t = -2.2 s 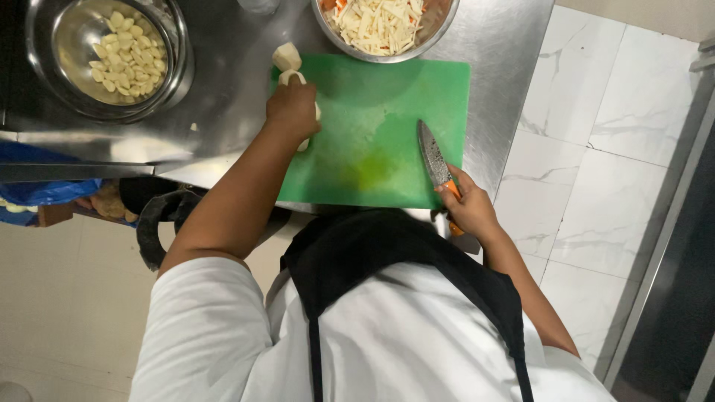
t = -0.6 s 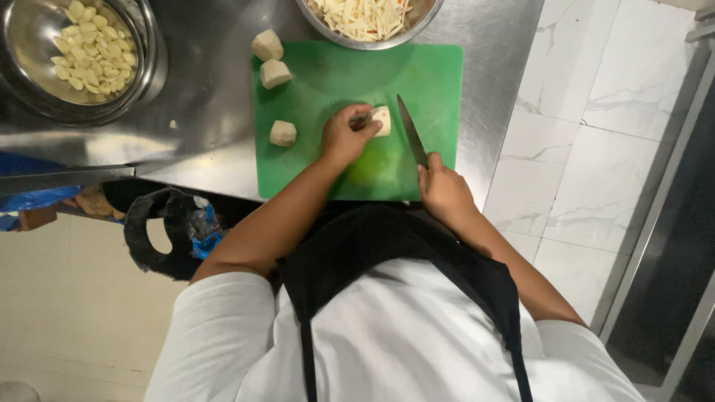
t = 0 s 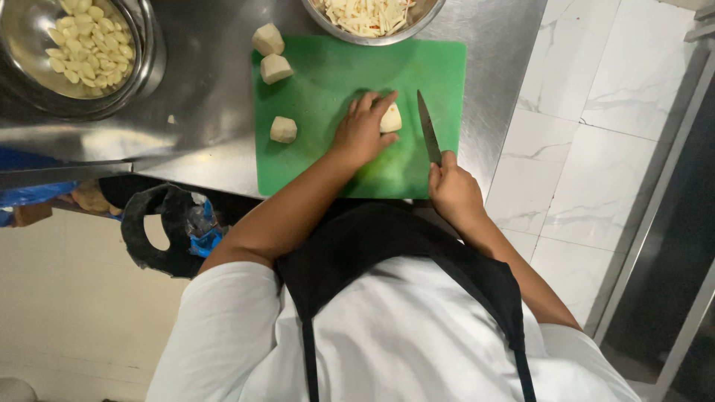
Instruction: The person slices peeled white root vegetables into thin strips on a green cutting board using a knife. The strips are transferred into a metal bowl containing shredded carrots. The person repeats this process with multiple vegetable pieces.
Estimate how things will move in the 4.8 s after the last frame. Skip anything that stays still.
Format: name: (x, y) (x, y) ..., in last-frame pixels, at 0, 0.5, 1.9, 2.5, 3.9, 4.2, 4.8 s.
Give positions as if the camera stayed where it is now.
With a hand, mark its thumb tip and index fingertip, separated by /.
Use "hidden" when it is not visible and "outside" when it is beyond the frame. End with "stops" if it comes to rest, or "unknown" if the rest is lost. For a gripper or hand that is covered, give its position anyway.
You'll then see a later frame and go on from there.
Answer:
knife with orange handle: (430, 136) (439, 137) (429, 143) (427, 143) (410, 140) (425, 132) (423, 147)
peeled white root vegetable chunk: (389, 117) (383, 121) (370, 116) (372, 119) (385, 110) (393, 113) (395, 117)
left hand: (392, 143)/(391, 97) (374, 143)/(389, 102) (373, 137)/(375, 94) (370, 140)/(376, 100) (390, 124)/(378, 102) (391, 127)/(394, 93) (395, 136)/(387, 104)
right hand: (434, 166)/(443, 161) (440, 167)/(449, 164) (433, 173)/(442, 170) (432, 174)/(441, 171) (419, 171)/(429, 169) (428, 166)/(438, 162) (430, 177)/(438, 177)

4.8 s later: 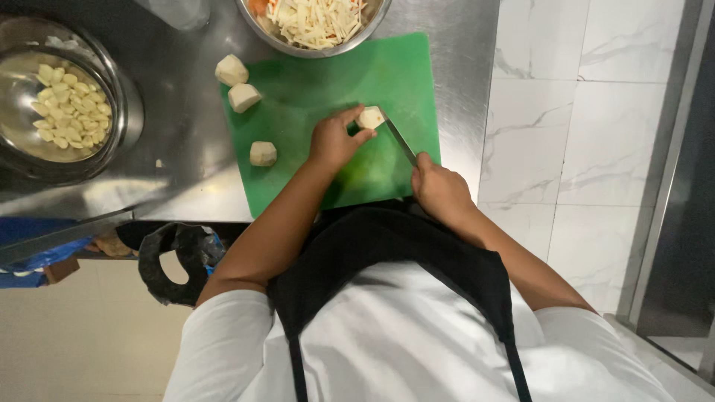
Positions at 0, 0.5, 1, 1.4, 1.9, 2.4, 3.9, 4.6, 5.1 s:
knife with orange handle: (402, 143) (393, 134) (392, 136) (389, 138) (396, 134) (406, 133) (379, 127) stops
peeled white root vegetable chunk: (371, 117) (365, 120) (361, 125) (362, 119) (363, 120) (359, 114) (359, 110) stops
small white vegetable wedge: hidden (382, 110) (399, 94) stops
left hand: (374, 136)/(362, 106) (372, 135)/(358, 115) (365, 144)/(357, 112) (365, 133)/(351, 113) (372, 143)/(357, 106) (360, 135)/(356, 97) (358, 118)/(348, 105) stops
right hand: (415, 172)/(424, 170) (409, 161)/(414, 156) (406, 163)/(414, 158) (406, 169)/(416, 165) (407, 167)/(418, 162) (415, 166)/(426, 164) (395, 161)/(405, 156) (390, 158)/(400, 153) (388, 156)/(397, 151)

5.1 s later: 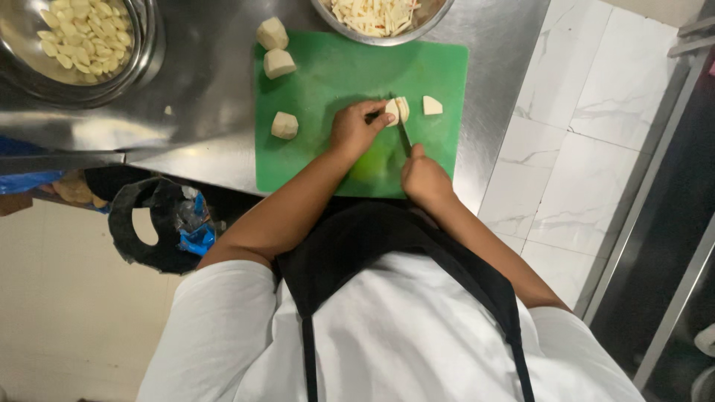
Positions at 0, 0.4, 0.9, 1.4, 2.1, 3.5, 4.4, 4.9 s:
knife with orange handle: (403, 132) (408, 126) (396, 133) (399, 126) (398, 126) (397, 122) (387, 131) (413, 175)
right hand: (409, 164)/(417, 161) (413, 161)/(422, 160) (400, 163)/(408, 160) (405, 161)/(414, 159) (404, 159)/(414, 157) (401, 158)/(412, 156) (394, 161)/(402, 158) (426, 199)/(433, 193)

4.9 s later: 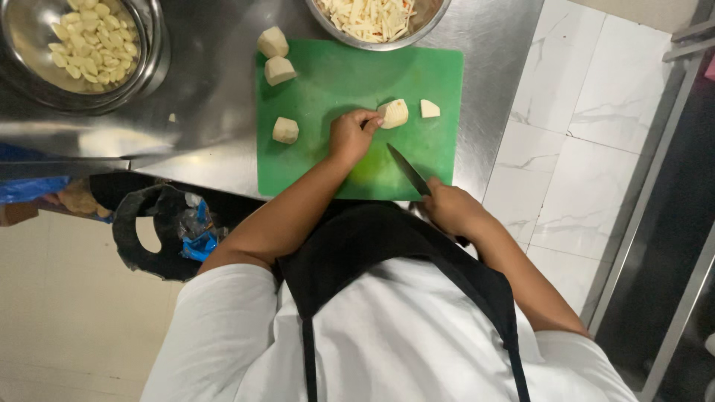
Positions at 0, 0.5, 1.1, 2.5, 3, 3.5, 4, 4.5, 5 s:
knife with orange handle: (411, 174) (438, 175) (433, 157) (402, 154) (399, 140) (396, 135) (390, 134) (391, 131) (389, 128)
peeled white root vegetable chunk: (392, 114) (400, 112) (385, 104) (374, 120) stops
left hand: (384, 122)/(376, 113) (407, 134)/(397, 99) (378, 128)/(397, 99) (376, 138)/(371, 105) (383, 136)/(374, 108) (372, 122)/(358, 107) stops
right hand: (425, 198)/(432, 192) (450, 199)/(452, 202) (441, 186)/(448, 188) (408, 183)/(417, 175) (407, 173)/(415, 165) (405, 169)/(415, 165) (401, 168)/(407, 163) (402, 163)/(411, 160) (399, 162)/(408, 158)

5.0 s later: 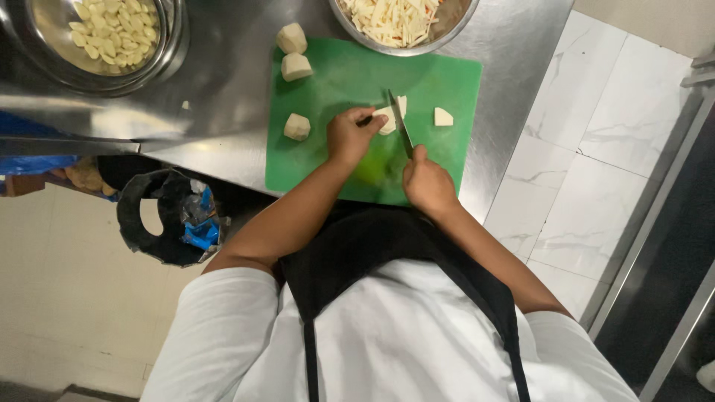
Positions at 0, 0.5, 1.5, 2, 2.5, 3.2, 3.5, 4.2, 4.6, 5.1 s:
knife with orange handle: (402, 128) (399, 134) (395, 130) (396, 125) (393, 125) (390, 126) stops
peeled white root vegetable chunk: (387, 117) (395, 113) stops
right hand: (409, 163)/(418, 160) (405, 166)/(412, 162) (406, 164)/(415, 161) (406, 164)/(414, 159) (400, 156)/(409, 152) (398, 163)/(406, 159) (398, 157)/(409, 153) (400, 164)/(408, 159) (397, 158)/(407, 149) (399, 160)/(409, 156)

